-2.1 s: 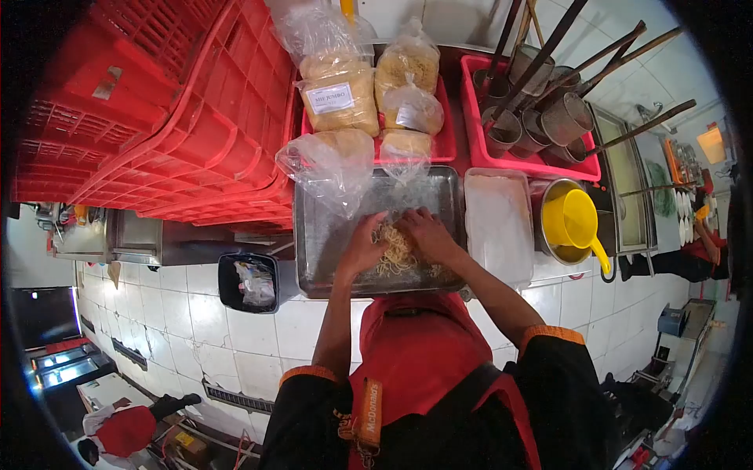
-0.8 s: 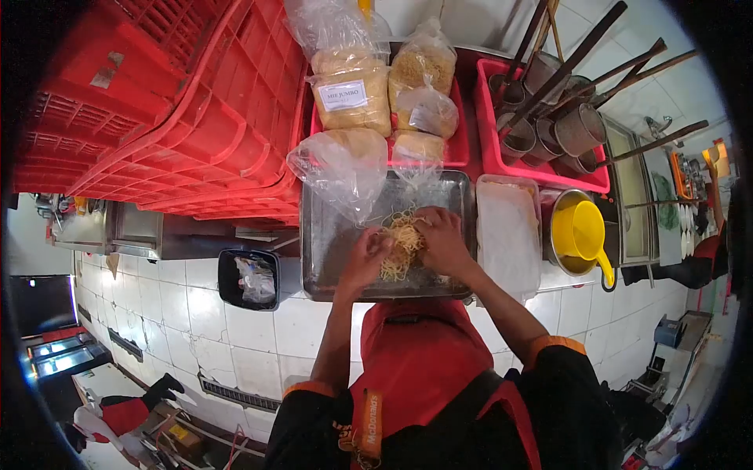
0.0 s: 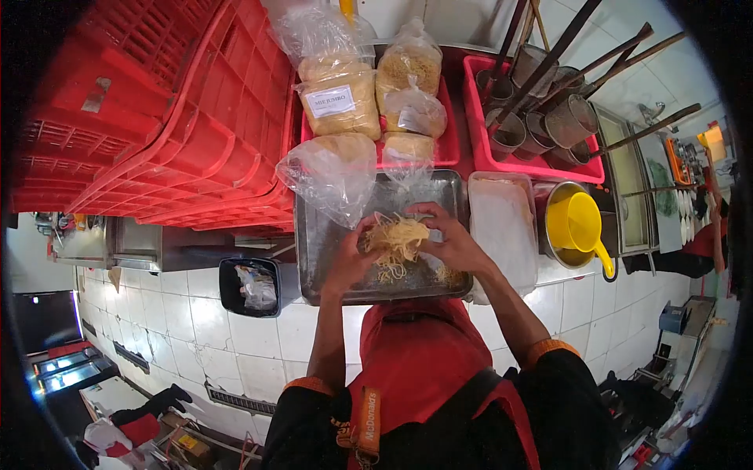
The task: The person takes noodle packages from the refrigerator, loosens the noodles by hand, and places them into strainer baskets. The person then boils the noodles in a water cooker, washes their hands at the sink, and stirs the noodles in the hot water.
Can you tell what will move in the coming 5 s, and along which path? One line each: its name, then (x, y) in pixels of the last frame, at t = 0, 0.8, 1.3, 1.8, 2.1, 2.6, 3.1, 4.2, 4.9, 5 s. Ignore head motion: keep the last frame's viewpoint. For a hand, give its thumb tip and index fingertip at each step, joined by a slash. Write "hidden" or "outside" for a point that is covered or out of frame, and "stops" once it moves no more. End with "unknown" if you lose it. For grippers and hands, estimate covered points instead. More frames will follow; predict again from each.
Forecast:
pale loose noodle portion: (397, 239) (390, 248) (386, 266) (403, 264) (545, 156) (593, 110) (577, 126) hidden hidden hidden
clear plastic noodle bag: (415, 112) (415, 112) (415, 112) (415, 112) (415, 112) (415, 112) (415, 112) (425, 95) (424, 187) (422, 194)
white paper label: (411, 119) (411, 119) (411, 119) (411, 119) (411, 119) hidden hidden hidden (412, 201) (416, 210)
left hand: (381, 247)/(380, 221) (381, 257)/(380, 242) (368, 273)/(369, 269) (373, 256)/(373, 253) (383, 258)/(385, 253) (458, 289)/(453, 281) (645, 325)/(648, 307) (412, 283)/(409, 265) (360, 199)/(381, 186) (354, 202)/(375, 188)
right hand: (415, 249)/(408, 229) (403, 261)/(388, 228) (397, 280)/(376, 249) (404, 279)/(398, 252) (549, 172)/(554, 140) (589, 109)/(603, 100) (591, 115)/(595, 110) (435, 68)/(428, 49) (483, 110)/(468, 102) (472, 125)/(454, 121)

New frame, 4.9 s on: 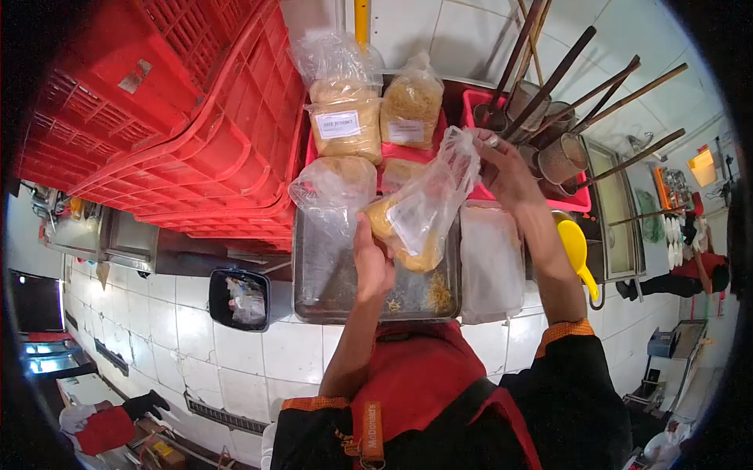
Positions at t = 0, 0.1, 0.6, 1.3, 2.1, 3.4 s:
clear plastic noodle bag: (421, 209) (419, 216) (405, 260) (386, 254) (411, 248) (430, 236)
left hand: (362, 216)/(382, 206) (357, 218)/(376, 206) (361, 242)/(369, 246) (361, 247)/(366, 243) (388, 243)/(392, 242) (391, 240)/(398, 231)
right hand: (479, 139)/(466, 132) (468, 153)/(452, 149) (435, 211)/(430, 213) (400, 258)/(395, 250) (436, 243)/(439, 237) (440, 210)/(436, 207)

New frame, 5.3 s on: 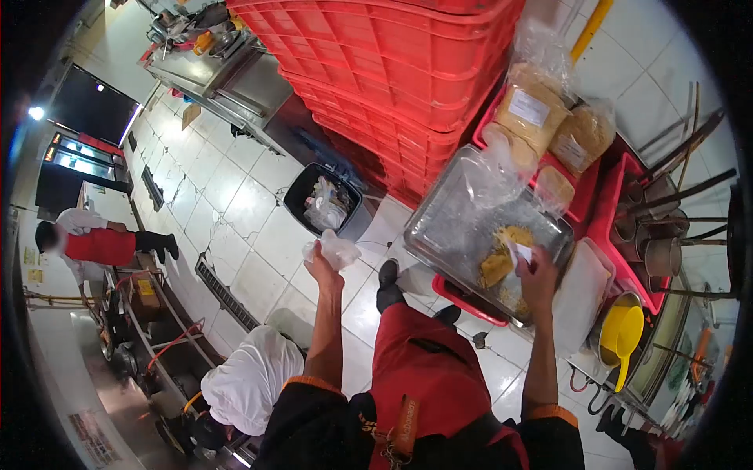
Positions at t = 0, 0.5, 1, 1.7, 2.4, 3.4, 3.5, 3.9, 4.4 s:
clear plastic noodle bag: (333, 250) (323, 207) stops
white paper label: (521, 253) (545, 281) (545, 265) (539, 249) (557, 238) stops
yellow noodle portion: (513, 239) (513, 239) (513, 239) (513, 239) (513, 239) (528, 218) (528, 220) (521, 221) (482, 246)
compact yellow noodle block: (495, 268) (495, 268) (495, 268) (495, 268) (492, 268) (548, 271) (545, 274) (584, 245) (635, 236)
left hand: (318, 241)/(319, 240) (288, 198)/(278, 225) (333, 241)/(326, 240) (400, 260)/(400, 260) (457, 267)/(465, 249) (531, 232)/(537, 208) (531, 228)/(536, 204) (525, 223)/(533, 204) (489, 251)/(494, 238)
right hand: (522, 261)/(527, 253) (528, 274)/(533, 266) (546, 261)/(553, 257) (544, 263)/(558, 252) (485, 275)/(510, 259) (511, 285)/(526, 266) (509, 288)/(523, 269) (523, 246)/(540, 231) (505, 260)/(519, 241)

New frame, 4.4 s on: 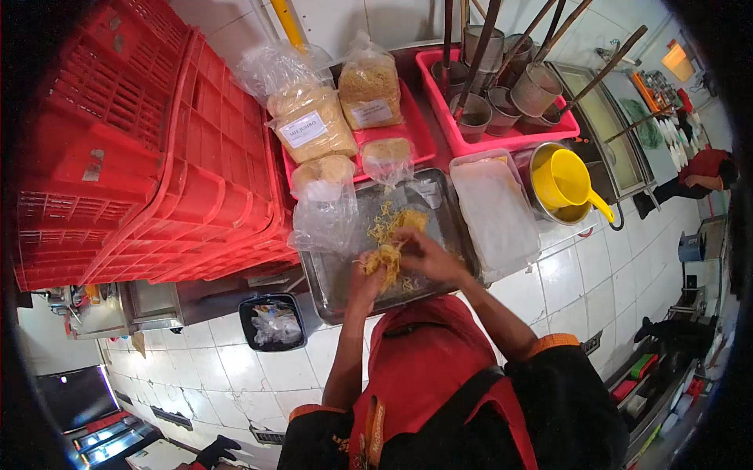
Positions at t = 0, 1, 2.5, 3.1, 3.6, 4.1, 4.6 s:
yellow noodle portion: (381, 261) (402, 260) (412, 256) (414, 260) (411, 258) (411, 262) (416, 258)
left hand: (385, 265)/(380, 250) (393, 261)/(389, 254) (406, 253)/(405, 245) (403, 257)/(404, 252) (401, 259)/(398, 250) (395, 261)/(388, 245) (402, 247)/(403, 240)
right hand: (400, 261)/(397, 235) (411, 261)/(412, 248) (424, 252)/(424, 246) (427, 250)/(426, 247) (426, 258)/(425, 253) (432, 258)/(431, 249) (428, 249)/(428, 234)

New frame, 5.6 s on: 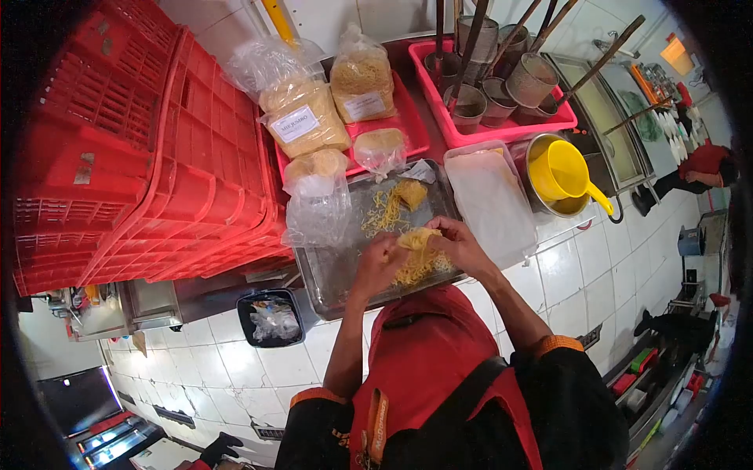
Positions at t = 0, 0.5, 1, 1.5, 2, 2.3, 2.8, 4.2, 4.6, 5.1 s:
yellow noodle portion: (416, 251) (401, 248) (411, 250) (411, 261) (411, 257) (415, 254) (413, 257) (408, 257) (417, 250) (407, 253)
left hand: (405, 253)/(404, 241) (391, 242)/(388, 220) (406, 260)/(400, 237) (387, 271)/(384, 255) (402, 265)/(400, 245) (402, 257)/(399, 249) (398, 254)/(400, 243) (386, 259)/(384, 241) (409, 262)/(406, 232) (409, 262)/(405, 237)
right hand: (428, 241)/(425, 236) (414, 259)/(409, 244) (428, 255)/(425, 239) (428, 254)/(422, 240) (420, 260)/(417, 241) (425, 258)/(423, 235) (425, 257)/(421, 240) (429, 260)/(424, 246) (425, 262)/(413, 229) (425, 258)/(419, 231)

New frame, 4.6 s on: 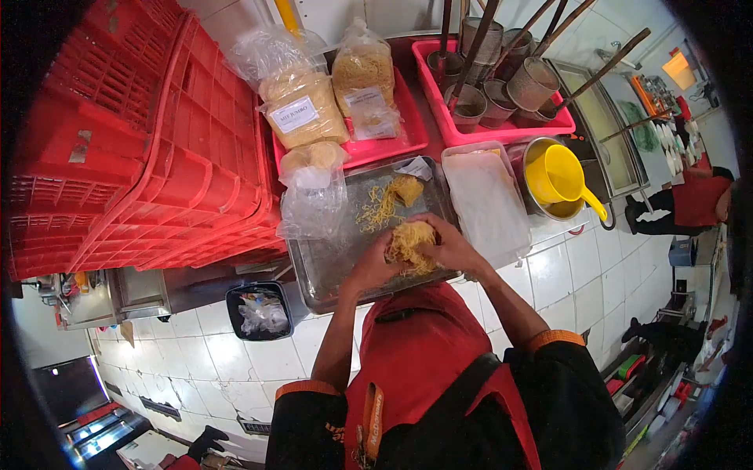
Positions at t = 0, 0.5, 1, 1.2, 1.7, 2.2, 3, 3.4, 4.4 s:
left hand: (404, 258)/(402, 227) (404, 258)/(400, 232) (393, 262)/(391, 240) (415, 255)/(412, 236) (402, 242)/(400, 236) (402, 241)/(401, 237) (401, 240)/(401, 233) (399, 247)/(396, 237) (398, 258)/(394, 243)
right hand: (419, 258)/(408, 224) (420, 254)/(415, 226) (427, 250)/(423, 235) (426, 249)/(425, 235) (424, 243)/(427, 236) (419, 243)/(421, 235) (420, 238)/(420, 235) (422, 242)/(420, 236) (424, 249)/(422, 242)

